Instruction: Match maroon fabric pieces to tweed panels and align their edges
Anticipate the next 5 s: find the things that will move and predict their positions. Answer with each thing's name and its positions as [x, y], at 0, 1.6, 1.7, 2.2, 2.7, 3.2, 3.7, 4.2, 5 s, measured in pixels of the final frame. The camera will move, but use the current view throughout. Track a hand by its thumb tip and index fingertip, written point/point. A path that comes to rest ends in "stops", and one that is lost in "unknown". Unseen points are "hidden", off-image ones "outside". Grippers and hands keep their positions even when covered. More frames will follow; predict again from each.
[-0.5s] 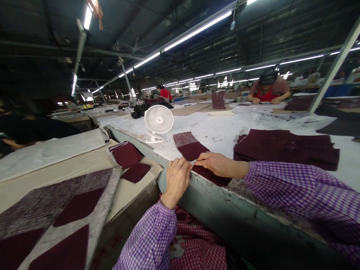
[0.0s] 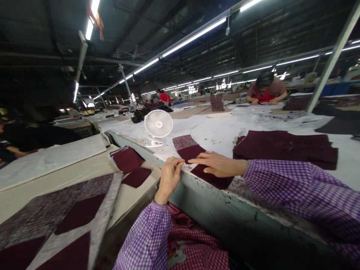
maroon fabric piece: [189, 149] [189, 148] [189, 147] [170, 150] [148, 155] [205, 169] [209, 180] stops
left hand: [182, 162]/[185, 162] [191, 154]/[193, 158] [193, 153]/[193, 156] unknown
right hand: [205, 169]/[189, 161] [200, 148]/[192, 144] [197, 148]/[193, 147] [193, 153]/[193, 153] [194, 149]/[191, 146] [208, 167]/[201, 154] [217, 165]/[211, 153] [221, 162]/[215, 160] [219, 163]/[211, 161]

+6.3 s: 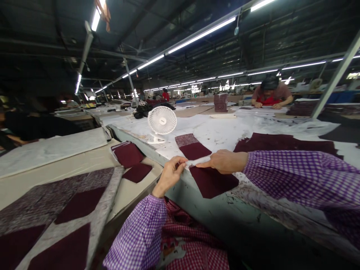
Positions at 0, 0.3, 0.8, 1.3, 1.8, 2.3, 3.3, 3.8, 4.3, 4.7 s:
maroon fabric piece: [213, 180] [213, 180] [214, 179] [230, 153] [256, 157] hidden hidden hidden hidden hidden
maroon fabric piece: [192, 147] [192, 147] [192, 147] [192, 147] [192, 147] [193, 144] [191, 144] [173, 147] [156, 151] [189, 143]
left hand: [186, 164]/[189, 162] [189, 165]/[193, 167] [190, 171]/[194, 166] [194, 156]/[193, 158] [192, 151]/[194, 153] [194, 152]/[195, 154] [191, 148]/[190, 154] unknown
right hand: [216, 165]/[199, 165] [216, 165]/[199, 165] [209, 167]/[197, 159] [234, 142]/[237, 146] [242, 137]/[237, 135] [210, 148]/[202, 142] [196, 144]/[195, 146] unknown

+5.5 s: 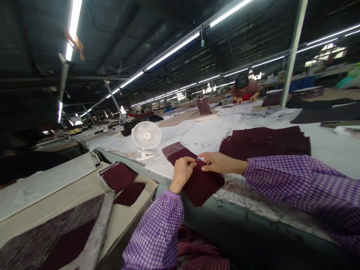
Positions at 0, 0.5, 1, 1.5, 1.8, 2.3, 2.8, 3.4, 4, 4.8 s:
maroon fabric piece: [201, 183] [202, 182] [203, 182] [202, 182] [201, 182] [202, 184] [201, 183] [202, 183] [201, 181] [194, 181]
left hand: [195, 163]/[197, 163] [196, 164]/[200, 165] [197, 163]/[199, 166] [196, 166]/[199, 167] [185, 172]/[189, 173] [183, 175]/[188, 175] [176, 176]/[178, 176] [172, 177]/[175, 177] [180, 179]/[178, 178] [170, 167]/[171, 168]
right hand: [204, 168]/[200, 162] [207, 166]/[205, 169] [206, 163]/[198, 162] [207, 166]/[200, 166] [207, 166]/[198, 166] [202, 169]/[187, 172] [201, 169]/[186, 174] [198, 170]/[180, 176] [197, 170]/[193, 164] [185, 153]/[194, 158]

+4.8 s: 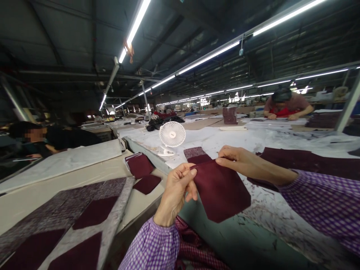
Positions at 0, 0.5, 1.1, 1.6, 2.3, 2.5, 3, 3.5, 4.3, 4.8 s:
maroon fabric piece: [220, 188] [215, 179] [214, 174] [225, 198] [221, 203] [230, 219] [219, 200] [220, 204] [223, 207] [244, 197]
left hand: [199, 168]/[197, 169] [198, 169]/[195, 171] [195, 169]/[190, 168] [212, 176]/[207, 178] [210, 187]/[209, 192] [216, 195]/[213, 199] [205, 178]/[207, 183] [209, 188]/[212, 193] [206, 183]/[209, 187] [207, 181]/[207, 190]
right hand: [215, 159]/[221, 165] [223, 152]/[216, 153] [219, 155]/[214, 150] [211, 178]/[208, 182] [211, 183]/[216, 189] [213, 171]/[215, 177] [210, 182]/[211, 185] [210, 182]/[216, 187] [210, 180]/[212, 185] [226, 177]/[217, 175]

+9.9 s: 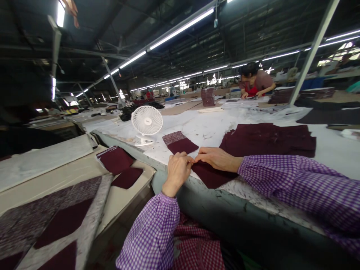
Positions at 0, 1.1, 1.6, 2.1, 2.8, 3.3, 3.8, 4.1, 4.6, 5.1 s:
maroon fabric piece: [214, 175] [212, 172] [211, 173] [210, 172] [210, 172] [205, 169] [206, 195] [201, 185] [189, 173] [187, 175]
left hand: [191, 162]/[196, 163] [190, 163]/[191, 164] [187, 163]/[187, 162] [187, 163]/[189, 165] [185, 163]/[184, 163] [183, 160]/[183, 162] [194, 171]/[201, 170] [180, 164]/[184, 168] [176, 170]/[181, 165] [180, 173]/[186, 166]
right hand: [203, 159]/[195, 163] [204, 157]/[196, 158] [200, 161]/[193, 163] [200, 162]/[192, 163] [200, 161]/[191, 161] [196, 155]/[191, 154] [189, 174]/[193, 179] [187, 161]/[182, 161] [187, 164]/[193, 165] [188, 168]/[192, 170]

